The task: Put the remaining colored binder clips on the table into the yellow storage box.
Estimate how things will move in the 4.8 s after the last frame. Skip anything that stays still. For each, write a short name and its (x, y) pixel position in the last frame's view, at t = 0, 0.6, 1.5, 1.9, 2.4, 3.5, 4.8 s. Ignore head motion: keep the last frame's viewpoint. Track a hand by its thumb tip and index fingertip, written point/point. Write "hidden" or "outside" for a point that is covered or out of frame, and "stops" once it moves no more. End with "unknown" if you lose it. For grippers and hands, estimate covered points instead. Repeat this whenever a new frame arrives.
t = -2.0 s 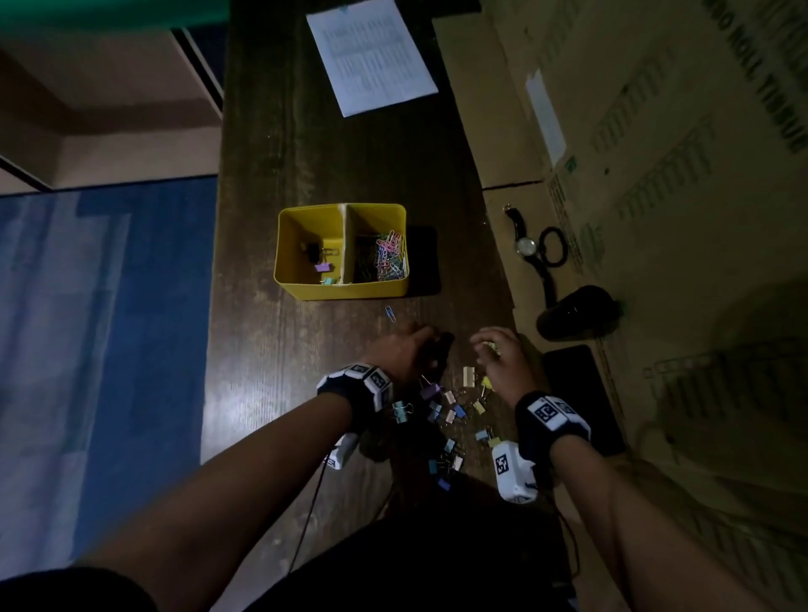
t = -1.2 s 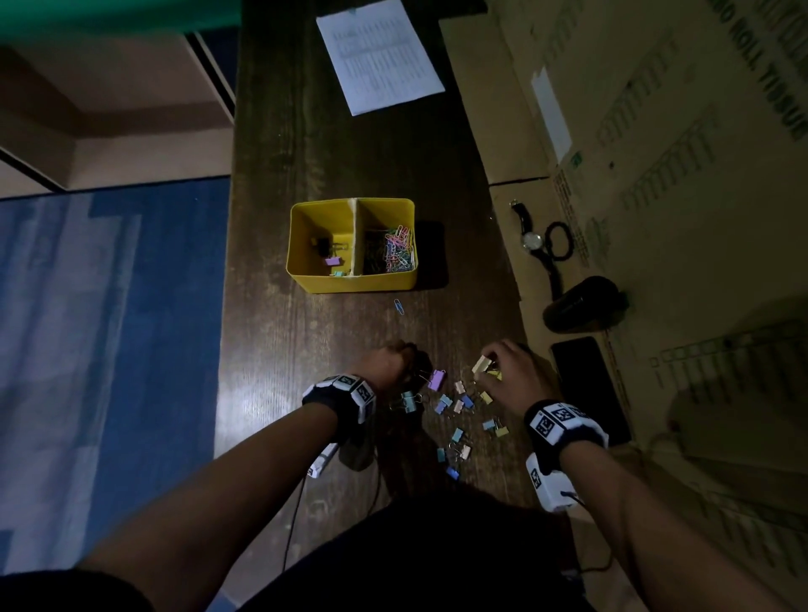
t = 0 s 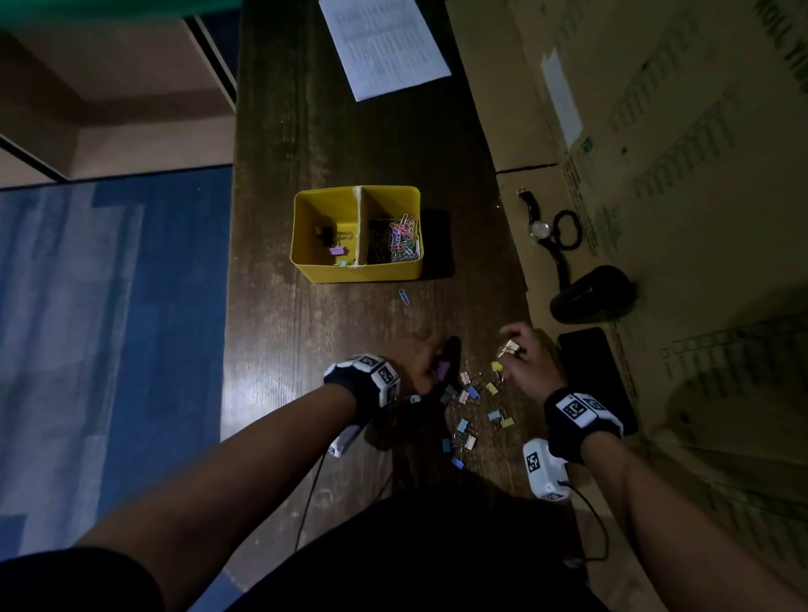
large purple binder clip: (442, 370) (420, 338) (383, 306) (370, 307) (314, 234) hidden hidden
bright yellow binder clip: (496, 366) (494, 367) (468, 352) (437, 339) (355, 247) hidden hidden
left hand: (445, 368)/(441, 348) (421, 339)/(414, 333) (387, 305)/(370, 305) (371, 309)/(365, 315) (320, 239)/(309, 251) (433, 389)/(417, 378) (452, 396)/(449, 375)
right hand: (503, 357)/(499, 339) (492, 372)/(501, 364) (465, 354)/(459, 343) (433, 340)/(429, 335) (346, 238)/(346, 235) (466, 388)/(457, 381) (476, 407)/(482, 385)

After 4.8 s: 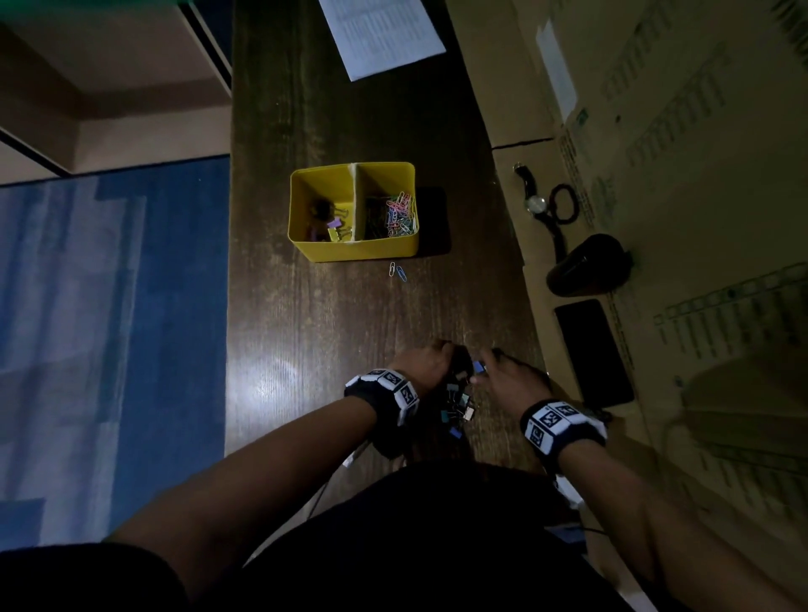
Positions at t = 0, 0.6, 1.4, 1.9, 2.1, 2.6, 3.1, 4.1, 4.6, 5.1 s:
small blue binder clip: (478, 367) hidden hidden hidden (336, 202) hidden hidden hidden hidden hidden
left hand: (449, 368)/(446, 349) (460, 383)/(465, 362) (446, 363)/(444, 340) (301, 200)/(307, 206) (294, 179)/(297, 183) (389, 286)/(393, 284) (446, 388)/(444, 377) (451, 407)/(445, 392) (439, 383)/(434, 377) (463, 433)/(471, 399)
right hand: (473, 379)/(480, 358) (485, 370)/(487, 361) (478, 368)/(490, 359) (331, 199)/(343, 221) (330, 186)/(333, 193) (449, 312)/(440, 312) (499, 415)/(487, 396) (496, 373)/(490, 373) (483, 375)/(485, 393) (477, 417)/(465, 390)

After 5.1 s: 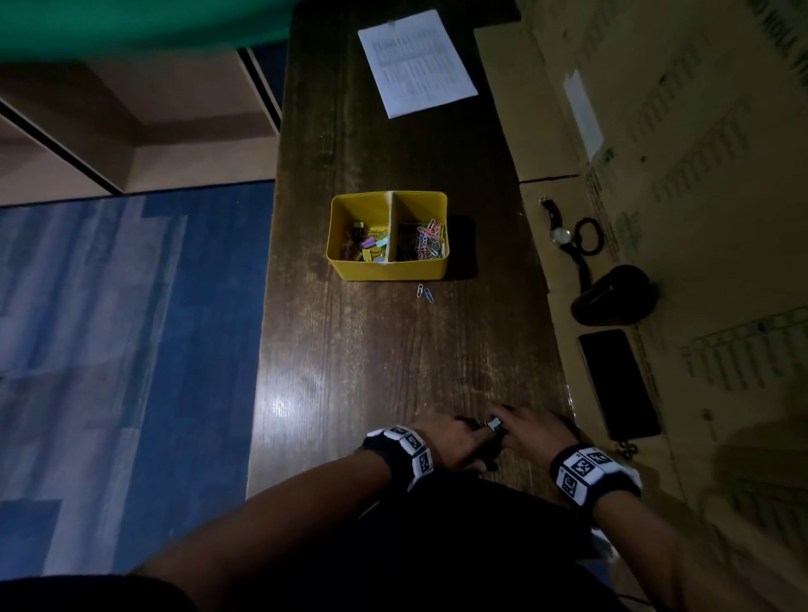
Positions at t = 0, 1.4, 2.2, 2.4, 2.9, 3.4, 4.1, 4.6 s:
small pale blue binder clip: (494, 423) hidden hidden (522, 411) hidden hidden hidden hidden
small cream binder clip: (481, 418) (481, 418) (481, 418) (481, 418) (499, 389) hidden hidden hidden
left hand: (485, 456)/(493, 421) (465, 470)/(485, 465) (491, 455)/(474, 449) (478, 413)/(464, 403) (498, 394)/(497, 370) (509, 401)/(506, 382) (362, 249)/(356, 238) (345, 220)/(345, 222)
right hand: (499, 440)/(487, 413) (513, 415)/(516, 404) (518, 401)/(532, 402) (514, 414)/(528, 399) (533, 398)/(529, 414) (506, 429)/(525, 432) (421, 311)/(426, 311) (368, 225)/(366, 209)

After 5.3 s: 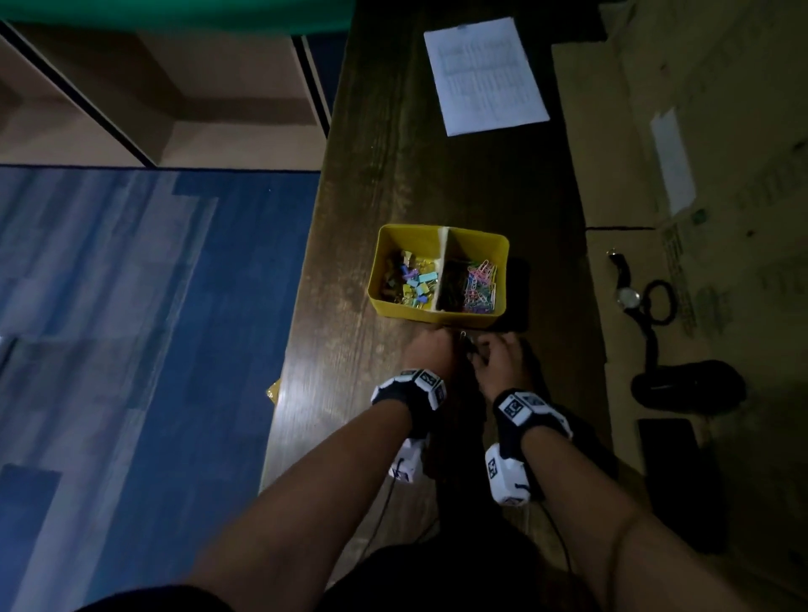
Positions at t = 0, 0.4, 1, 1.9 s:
blue paper clip: hidden hidden (462, 354) (486, 304)
left hand: (460, 348)/(456, 348) (460, 344)/(450, 342) (452, 357)/(451, 352) (448, 296)/(460, 286)
right hand: (474, 358)/(476, 350) (477, 358)/(474, 336) (472, 365)/(466, 347) (483, 308)/(488, 301)

